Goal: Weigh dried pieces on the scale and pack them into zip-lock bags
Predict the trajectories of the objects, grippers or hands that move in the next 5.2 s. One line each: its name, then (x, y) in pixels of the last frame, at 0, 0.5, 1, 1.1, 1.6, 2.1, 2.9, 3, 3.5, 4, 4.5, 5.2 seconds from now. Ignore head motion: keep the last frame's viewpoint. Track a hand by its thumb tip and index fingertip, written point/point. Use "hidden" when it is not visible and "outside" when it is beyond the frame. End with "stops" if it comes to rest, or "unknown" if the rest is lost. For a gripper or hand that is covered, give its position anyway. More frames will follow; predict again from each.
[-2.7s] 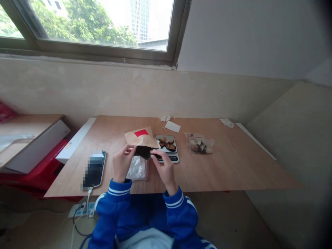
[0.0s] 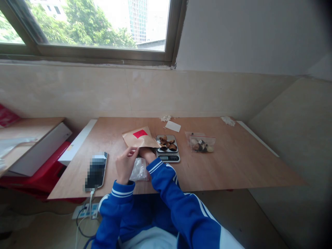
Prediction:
brown paper pouch with red label: (140, 139) (140, 139) (140, 138) (139, 138) (141, 137) (143, 134) (135, 126) stops
clear zip-lock bag: hidden hidden hidden hidden hidden hidden hidden hidden hidden (137, 161) (138, 161) (156, 149)
dark dried piece: hidden hidden hidden (143, 150) (171, 141) (170, 139) stops
left hand: (138, 149)/(138, 150) (138, 149)/(137, 151) (137, 148)/(136, 150) (138, 148)/(137, 149) (136, 145)/(134, 146) (132, 132)/(130, 133) (118, 116)/(118, 121) (116, 118)/(118, 122) (133, 143)/(132, 143) (148, 164)/(146, 166) (144, 164)/(144, 165) (147, 152)/(147, 157)

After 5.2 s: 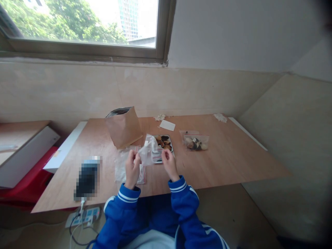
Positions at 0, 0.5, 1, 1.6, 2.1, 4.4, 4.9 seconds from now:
clear zip-lock bag: (150, 151) (144, 153) (145, 155) (147, 157) (146, 156) hidden (146, 158)
pile of dried brown pieces: (164, 142) (164, 142) (161, 143) (153, 145) (158, 143) hidden (144, 155)
left hand: (140, 155)/(140, 160) (139, 150)/(139, 155) (141, 149)/(142, 153) (142, 151)/(145, 149) (140, 151)/(142, 148) unknown
right hand: (160, 152)/(161, 156) (166, 145)/(165, 141) (169, 144)/(168, 144) (148, 150)/(148, 144) (156, 147)/(156, 142) (157, 138)/(158, 135) (146, 138)/(144, 141)

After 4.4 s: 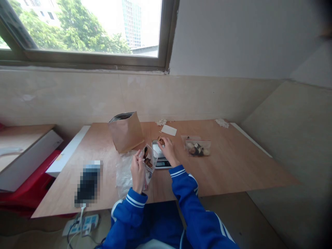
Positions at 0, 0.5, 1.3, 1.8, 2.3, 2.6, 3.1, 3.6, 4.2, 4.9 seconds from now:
clear zip-lock bag: hidden (147, 163) (148, 160) (153, 170) (155, 171) (155, 170) (158, 169) stops
pile of dried brown pieces: hidden (147, 160) (147, 158) (153, 171) (155, 173) (155, 173) (159, 170) stops
right hand: (158, 143)/(159, 140) (148, 143)/(146, 146) (146, 172)/(156, 153) (164, 159)/(156, 155) (171, 159)/(160, 157) (169, 160)/(163, 162) (175, 158)/(169, 159) (173, 162)/(170, 161) stops

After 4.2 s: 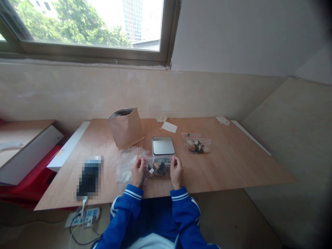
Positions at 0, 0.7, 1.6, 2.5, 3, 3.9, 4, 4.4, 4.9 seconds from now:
pile of dried brown pieces: (159, 167) (159, 168) (160, 169) (161, 171) (161, 171) (161, 173) (162, 173) (162, 174) (161, 171)
left hand: (144, 159)/(146, 162) (147, 160)/(147, 160) (150, 162)/(150, 161) (153, 162)/(152, 162) (154, 163)/(154, 163) (158, 164)/(158, 164) (159, 165)/(159, 164) (160, 163)/(159, 163) (153, 158)/(158, 162)
right hand: (173, 159)/(171, 159) (171, 159)/(171, 158) (171, 159)/(170, 159) (169, 160)/(168, 160) (167, 162)/(166, 162) (165, 164)/(164, 165) (164, 165)/(163, 165) (162, 163)/(161, 163) (171, 159)/(165, 161)

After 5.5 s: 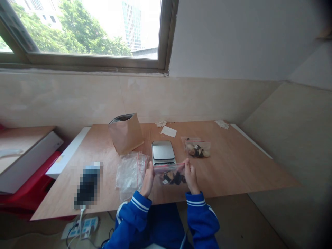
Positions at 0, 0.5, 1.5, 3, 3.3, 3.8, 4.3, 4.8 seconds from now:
brown paper pouch with red label: (126, 133) (126, 133) (138, 148) (136, 151) (137, 151) (137, 150) (137, 149) (135, 147)
clear zip-lock bag: (170, 174) (201, 162) (199, 165) stops
pile of dried brown pieces: (173, 178) (202, 165) stops
small handful of dried brown pieces: hidden hidden hidden hidden hidden (138, 162) (141, 159) (168, 151)
left hand: (151, 161)/(165, 167) (124, 146)/(134, 146) (132, 153)/(132, 148) (134, 163)/(136, 157) (135, 164)/(136, 157) (133, 163)/(135, 157) (134, 159)/(135, 154) (124, 151)/(124, 146)
right hand: (188, 159)/(181, 168) (213, 147)/(214, 153) (153, 171)/(152, 176) unknown

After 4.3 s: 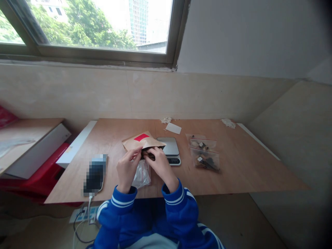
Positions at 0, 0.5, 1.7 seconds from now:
small handful of dried brown pieces: (147, 154) (174, 146) (169, 144)
left hand: (141, 153)/(142, 148) (131, 144)/(131, 140) (132, 146)/(131, 142)
right hand: (146, 155)/(143, 154) (172, 149)/(171, 146) (182, 150)/(180, 155)

